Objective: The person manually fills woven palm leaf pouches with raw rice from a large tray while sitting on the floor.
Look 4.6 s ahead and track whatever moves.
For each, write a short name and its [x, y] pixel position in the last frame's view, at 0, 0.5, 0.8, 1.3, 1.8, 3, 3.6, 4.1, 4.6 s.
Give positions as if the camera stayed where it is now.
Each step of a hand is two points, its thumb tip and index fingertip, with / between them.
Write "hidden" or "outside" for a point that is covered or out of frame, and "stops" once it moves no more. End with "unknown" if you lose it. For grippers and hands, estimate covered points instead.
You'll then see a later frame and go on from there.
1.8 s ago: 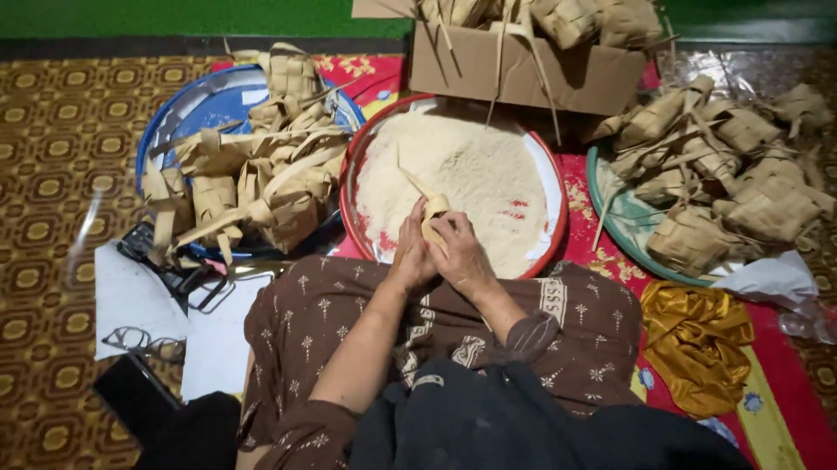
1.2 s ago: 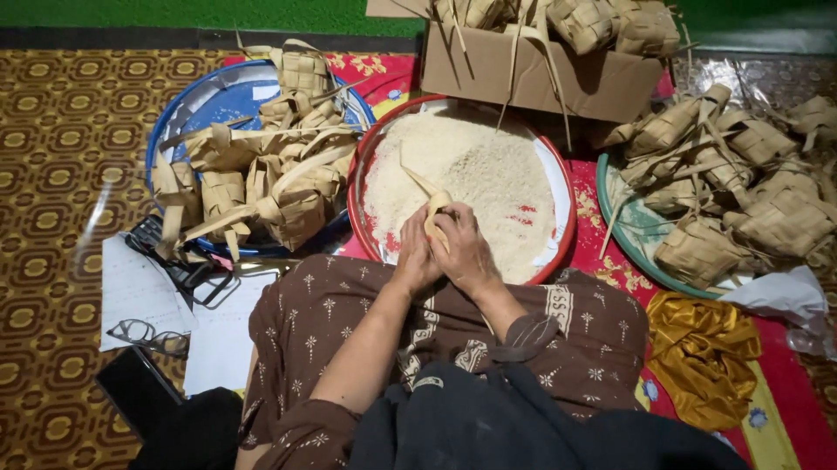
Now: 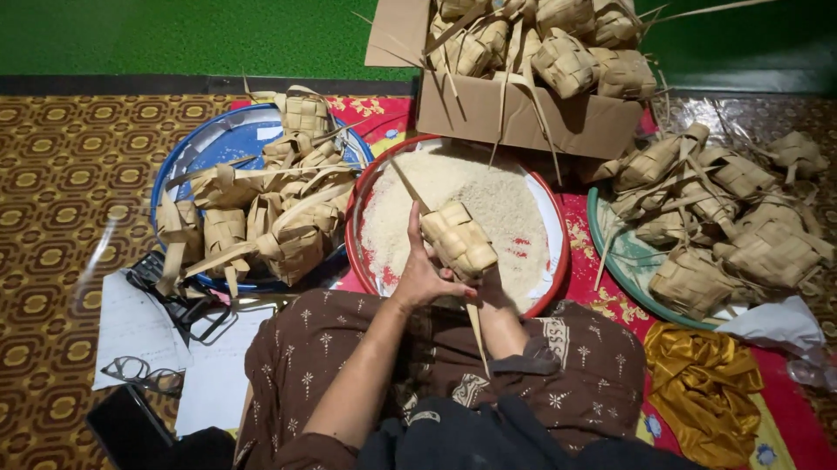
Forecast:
woven palm leaf pouch: [458, 239] [451, 246] [445, 246] [439, 248] [446, 250] [453, 259] [408, 240] [416, 245] [452, 245]
left hand: [474, 297]/[412, 205] [473, 293]/[422, 197] [458, 283]/[426, 203] [451, 292]/[428, 212] [463, 289]/[431, 201] [467, 298]/[432, 212] [394, 245]/[395, 228] [429, 246]/[408, 219] [464, 268]/[447, 225]
right hand: [468, 230]/[463, 231] [465, 234]/[459, 232] [457, 233]/[443, 239] [437, 274]/[434, 237] [429, 289]/[439, 240] [460, 236]/[443, 240] [455, 246]/[461, 232] [454, 254]/[453, 225] [473, 240]/[462, 237]

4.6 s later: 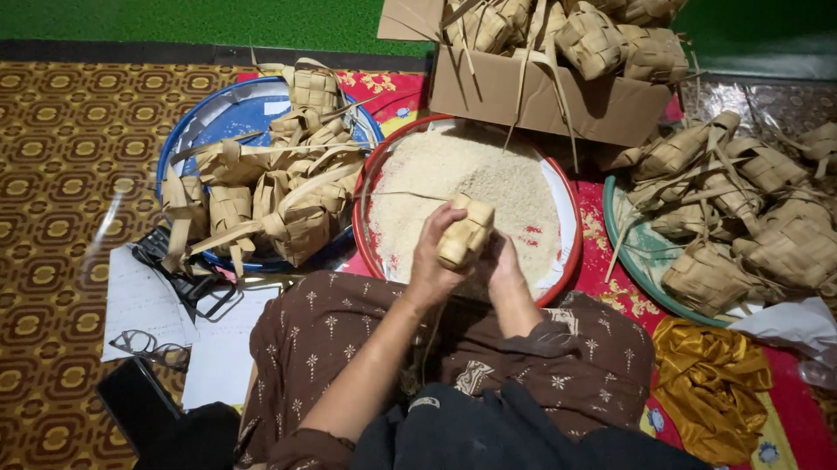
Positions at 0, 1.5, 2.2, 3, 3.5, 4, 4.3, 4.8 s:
woven palm leaf pouch: [466, 232] [476, 237] [462, 235] [437, 223] [431, 225] [447, 226] [460, 230] [456, 230]
left hand: [478, 258]/[463, 212] [486, 276]/[479, 203] [476, 263]/[463, 201] [423, 231]/[409, 209] [407, 235]/[405, 221] [419, 238]/[409, 213] [432, 240]/[426, 204] [465, 246]/[429, 202]
right hand: [485, 227]/[475, 223] [493, 215]/[478, 211] [468, 236]/[467, 192] [481, 224]/[491, 195] [493, 236]/[476, 211] [491, 213]/[493, 193] [506, 214]/[512, 200] [493, 226]/[488, 206]

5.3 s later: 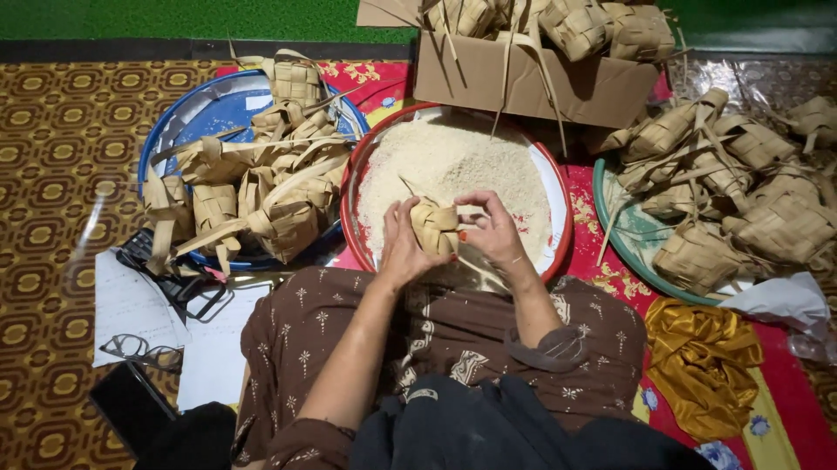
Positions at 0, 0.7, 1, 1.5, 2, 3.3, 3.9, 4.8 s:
woven palm leaf pouch: [435, 227] [414, 244] [408, 243] [408, 238] [407, 239] [415, 241] [419, 219] [215, 130]
left hand: [454, 258]/[418, 200] [417, 220]/[420, 217] [393, 207]/[373, 194] [388, 200]/[389, 194] [387, 199]/[387, 193] [398, 214]/[405, 213] [389, 201]/[392, 193] [229, 138]/[221, 140]
right hand: [456, 239]/[463, 196] [443, 258]/[436, 230] [481, 296]/[477, 293] [463, 318]/[471, 315] [467, 297]/[463, 295] [399, 201]/[392, 205] [428, 259]/[430, 201] [470, 253]/[466, 237]

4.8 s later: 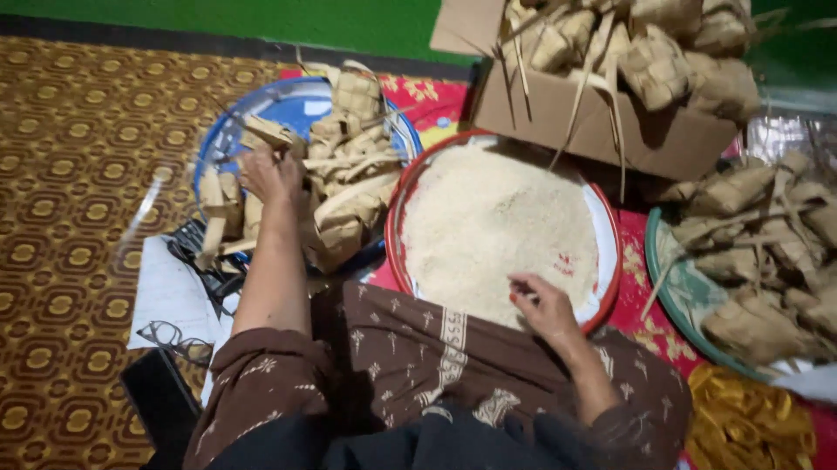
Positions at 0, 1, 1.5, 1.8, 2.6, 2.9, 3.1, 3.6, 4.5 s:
woven palm leaf pouch: [758, 329] [758, 329] [758, 329] [758, 329] [758, 329] [758, 329] [758, 329] [772, 325] [661, 256]
red round tray of rice: [504, 235] [503, 236] [501, 235] [499, 236] [490, 244] stops
left hand: [288, 149]/[280, 150] [437, 352]/[442, 341] [432, 320]/[435, 320] [441, 324]/[437, 324] [447, 361]/[442, 368] [446, 373]/[444, 344] [449, 360]/[447, 355] [479, 315]/[482, 302] [512, 329]/[498, 280]
right hand: [512, 295]/[509, 278] [496, 359]/[489, 358] [503, 360]/[506, 364] [498, 359]/[502, 346] [484, 400]/[484, 392] [479, 417]/[465, 378] [530, 344]/[526, 328] [721, 328]/[766, 321] [716, 254]/[688, 255]

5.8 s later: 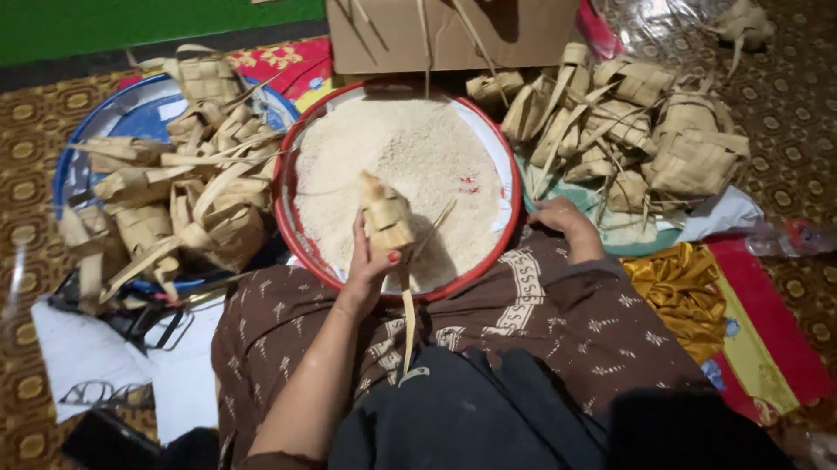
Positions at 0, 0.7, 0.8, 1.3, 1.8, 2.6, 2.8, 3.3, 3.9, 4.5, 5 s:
woven palm leaf pouch: [388, 225] [394, 216] [408, 202] [365, 223] [391, 226] [381, 241] [389, 247] [372, 252] [289, 237] [226, 238] [311, 239]
left hand: [401, 255]/[364, 208] [422, 258]/[352, 195] [428, 261]/[346, 202] [357, 244]/[376, 229] [381, 243]/[338, 203] [411, 262]/[372, 212] [406, 277]/[372, 215] [395, 261]/[371, 223] [282, 239]/[255, 204] [234, 258]/[194, 226] [328, 241]/[300, 210]
right hand: [528, 219]/[534, 204] [391, 235]/[405, 173] [407, 214]/[414, 184] [418, 248]/[403, 228] [389, 259]/[405, 210] [397, 241]/[388, 242] [407, 254]/[400, 253] [423, 264]/[411, 261] [398, 239]/[383, 214] [356, 229]/[356, 196] [355, 205]/[349, 175]

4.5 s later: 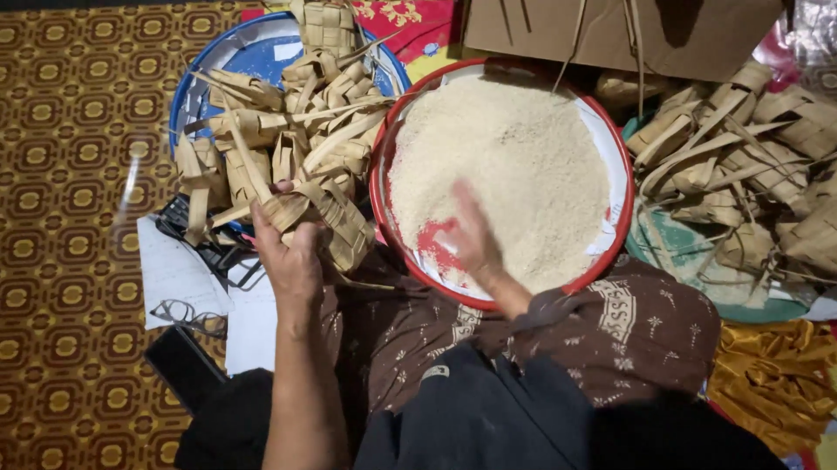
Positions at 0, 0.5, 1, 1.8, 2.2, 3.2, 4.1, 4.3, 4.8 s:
woven palm leaf pouch: [327, 222] [409, 241] [473, 241] [479, 254] [482, 256] [496, 262] [483, 248] [487, 265] [492, 255]
left hand: [326, 240]/[295, 198] [421, 241]/[398, 200] [497, 275]/[471, 215] [485, 240]/[480, 221] [507, 274]/[480, 223] [517, 278]/[503, 229] [509, 258]/[498, 225] [506, 264]/[491, 224] [509, 258]/[495, 218]
right hand: [443, 226]/[449, 189] [444, 197]/[445, 163] [478, 250]/[479, 236] [475, 300]/[485, 295] [496, 265]/[494, 250] [504, 240]/[506, 216] [464, 329]/[447, 294] [577, 223]/[577, 210] [567, 189]/[548, 180]

